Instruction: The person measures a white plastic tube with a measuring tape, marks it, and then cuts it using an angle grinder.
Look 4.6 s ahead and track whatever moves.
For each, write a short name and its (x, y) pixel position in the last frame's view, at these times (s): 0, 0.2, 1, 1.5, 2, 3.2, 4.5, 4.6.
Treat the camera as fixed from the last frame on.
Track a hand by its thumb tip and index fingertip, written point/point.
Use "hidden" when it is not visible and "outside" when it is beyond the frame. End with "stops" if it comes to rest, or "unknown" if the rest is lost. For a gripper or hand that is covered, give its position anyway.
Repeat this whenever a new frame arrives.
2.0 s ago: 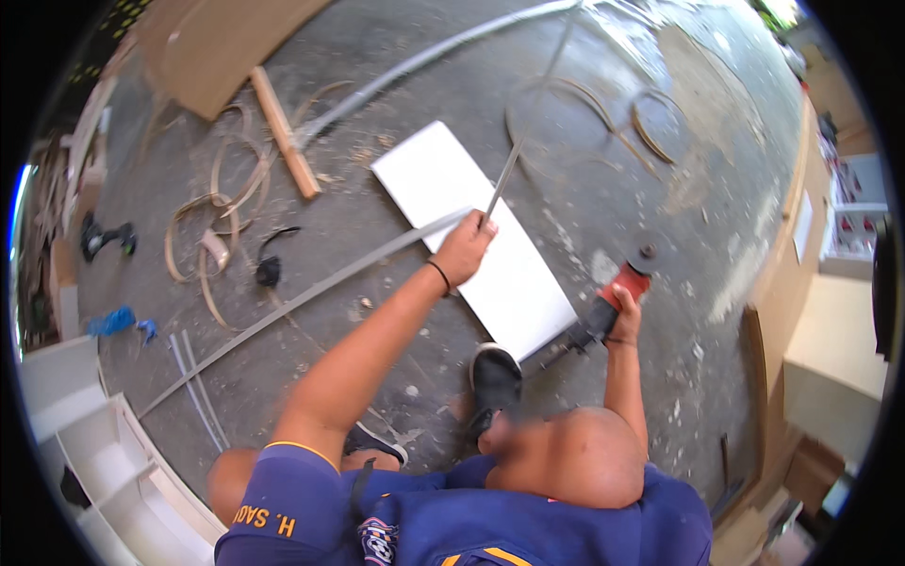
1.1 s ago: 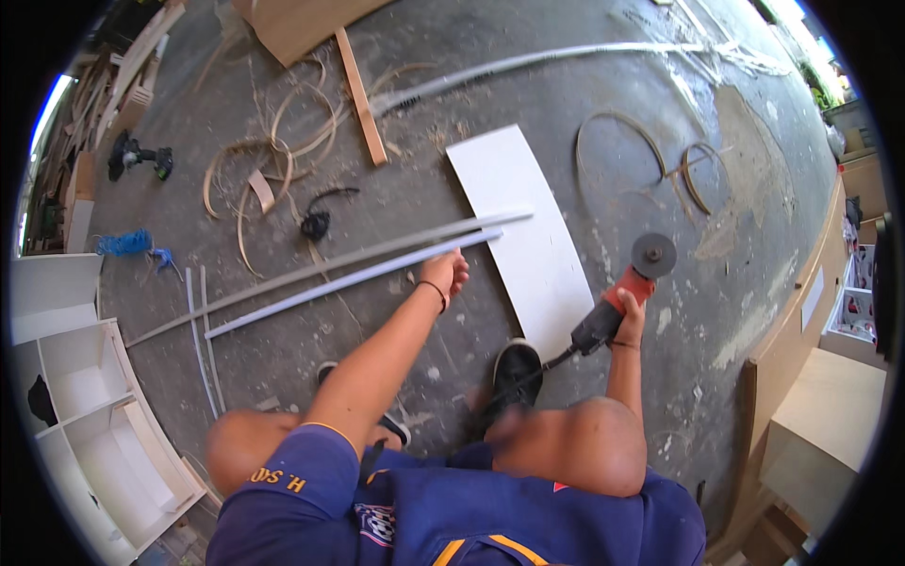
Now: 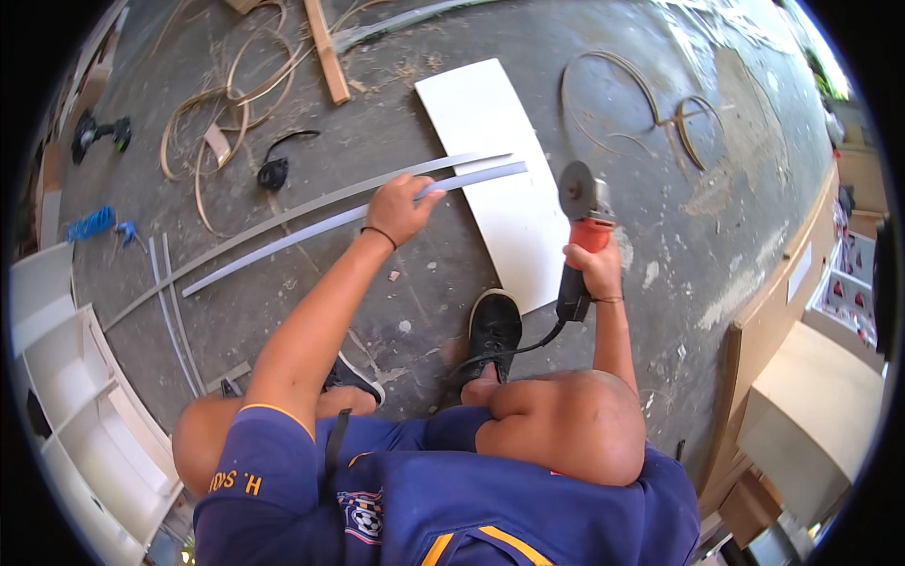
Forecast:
red and black angle grinder: (587, 241) (584, 246) (576, 250) stops
left hand: (443, 194)/(432, 186) (450, 198)/(438, 188) (453, 204)/(440, 193) (452, 206)/(438, 195) (449, 206)/(435, 198) (455, 205)/(448, 196) stops
right hand: (569, 248)/(581, 229) (566, 253)/(581, 236) (562, 262)/(580, 240) (561, 263)/(582, 245) (562, 263)/(582, 243) (559, 264)/(554, 251) stops

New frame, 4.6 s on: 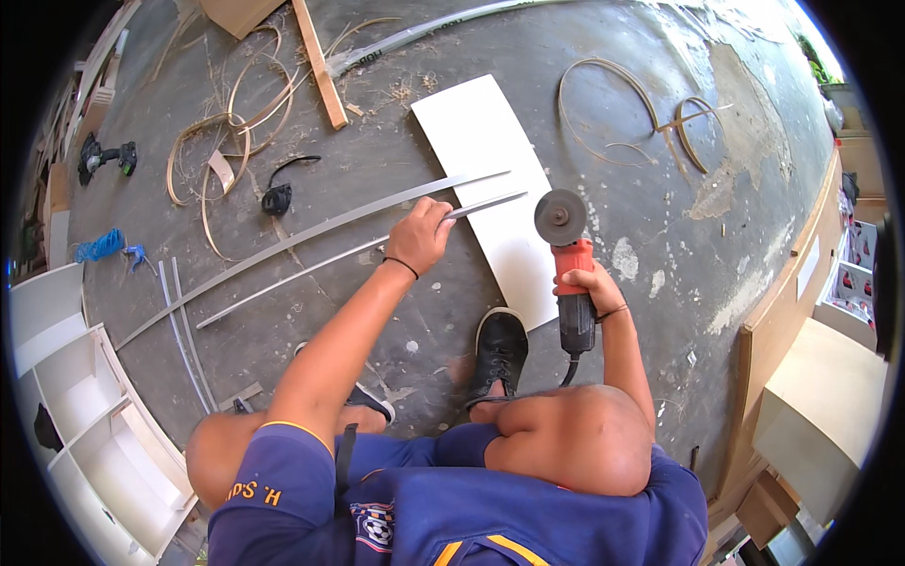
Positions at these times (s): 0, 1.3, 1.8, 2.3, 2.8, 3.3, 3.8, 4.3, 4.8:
red and black angle grinder: (573, 263) (609, 251) (604, 227) (587, 225) (547, 226) (567, 243) (608, 238) (627, 246) (621, 240)
shorter white plastic strip: (358, 250) (282, 145) stops
longer grey-white plastic strip: (296, 239) (296, 239) (296, 239) (296, 239) (296, 239) (301, 236) (305, 238) (325, 237) (342, 220)
left hand: (450, 221)/(448, 210) (578, 287)/(563, 266) (575, 277)/(551, 265) (569, 302)/(548, 277) (550, 312)/(520, 287) (369, 224)/(362, 204) (343, 224)/(337, 218) (366, 222)/(364, 216) (366, 217)/(365, 208)
right hand: (567, 276)/(561, 262) (627, 234)/(605, 227) (623, 207)/(602, 202) (602, 220)/(582, 212) (529, 236)/(537, 228) (547, 259)/(563, 242) (590, 251)/(608, 236) (609, 254)/(626, 245) (603, 255)/(624, 250)

